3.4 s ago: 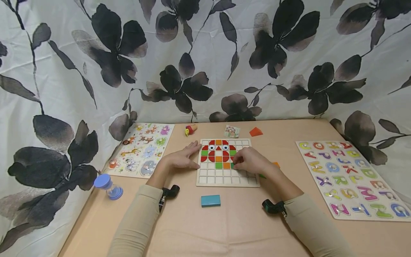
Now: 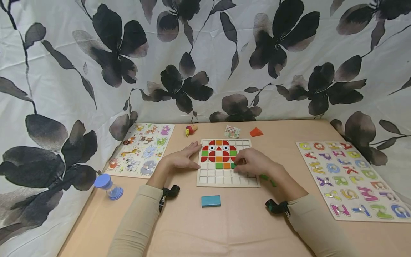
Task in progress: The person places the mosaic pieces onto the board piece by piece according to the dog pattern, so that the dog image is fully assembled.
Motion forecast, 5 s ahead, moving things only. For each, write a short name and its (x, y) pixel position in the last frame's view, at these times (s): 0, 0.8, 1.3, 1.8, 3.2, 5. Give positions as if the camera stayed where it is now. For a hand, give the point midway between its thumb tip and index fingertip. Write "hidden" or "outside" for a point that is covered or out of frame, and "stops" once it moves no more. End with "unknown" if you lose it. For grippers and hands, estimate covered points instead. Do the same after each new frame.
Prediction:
dark green quarter-circle tile: (234, 166) (261, 162) (265, 160) hidden (265, 159) (241, 166)
orange square tile: (276, 166) (276, 166) (274, 165) (243, 157) (235, 166) (235, 166)
right hand: (234, 168) (261, 161) (275, 166) (246, 158) (262, 157) (241, 165)

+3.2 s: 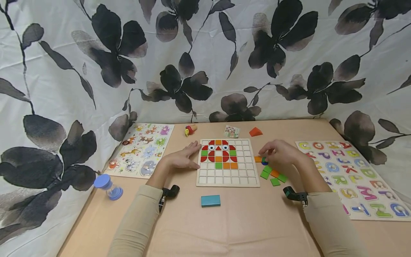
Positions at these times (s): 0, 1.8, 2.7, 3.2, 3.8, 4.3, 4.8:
dark green quarter-circle tile: (264, 158) (241, 165) stops
blue quarter-circle tile: (265, 163) (265, 163) (265, 163) (263, 163) (250, 167) stops
right hand: (262, 157) (240, 164) (261, 158) (263, 165) (250, 166) stops

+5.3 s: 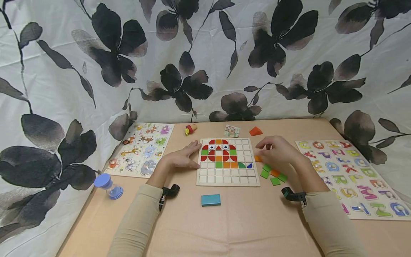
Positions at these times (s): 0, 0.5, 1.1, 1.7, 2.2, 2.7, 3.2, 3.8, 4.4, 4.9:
orange square tile: (258, 158) (258, 159) (259, 159) (259, 159) (259, 159) (259, 159) (259, 159) (259, 155) (229, 170) (227, 172)
light green square tile: (267, 168) (267, 168) (267, 169) (224, 163) (218, 172) stops
right hand: (257, 152) (258, 159) (267, 169) (227, 163) (217, 171) (228, 163) (259, 153) (259, 157) (228, 172) (226, 176)

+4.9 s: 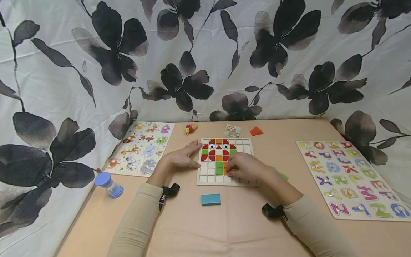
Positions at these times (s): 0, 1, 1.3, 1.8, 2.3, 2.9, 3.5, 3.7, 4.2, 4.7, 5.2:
orange square tile: hidden (274, 173) (273, 172) (268, 161) (237, 166) (235, 172) stops
light green square tile: (284, 176) (284, 176) (284, 176) (284, 176) (284, 176) (284, 176) (284, 176) (284, 176) (283, 176) (257, 160) (244, 170)
right hand: (225, 176) (273, 174) (272, 174) (266, 160) (238, 164) (234, 172) (251, 170) (274, 178) (282, 179) (258, 160) (242, 169)

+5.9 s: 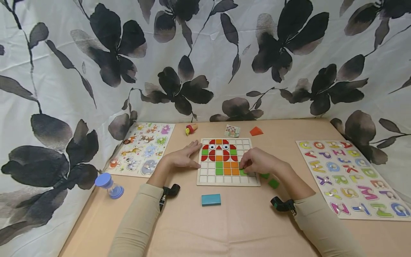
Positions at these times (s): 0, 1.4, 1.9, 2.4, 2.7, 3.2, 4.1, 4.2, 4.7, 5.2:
light green square tile: (265, 176) (253, 159) (220, 172) (219, 179) stops
light green square tile: (274, 183) (274, 183) (274, 183) (274, 183) (274, 183) (274, 183) (263, 167) (258, 163) (244, 176) (245, 179)
right hand: (241, 171) (254, 159) (220, 171) (216, 179) (217, 180) (262, 180) (264, 166) (258, 162) (243, 174) (241, 179)

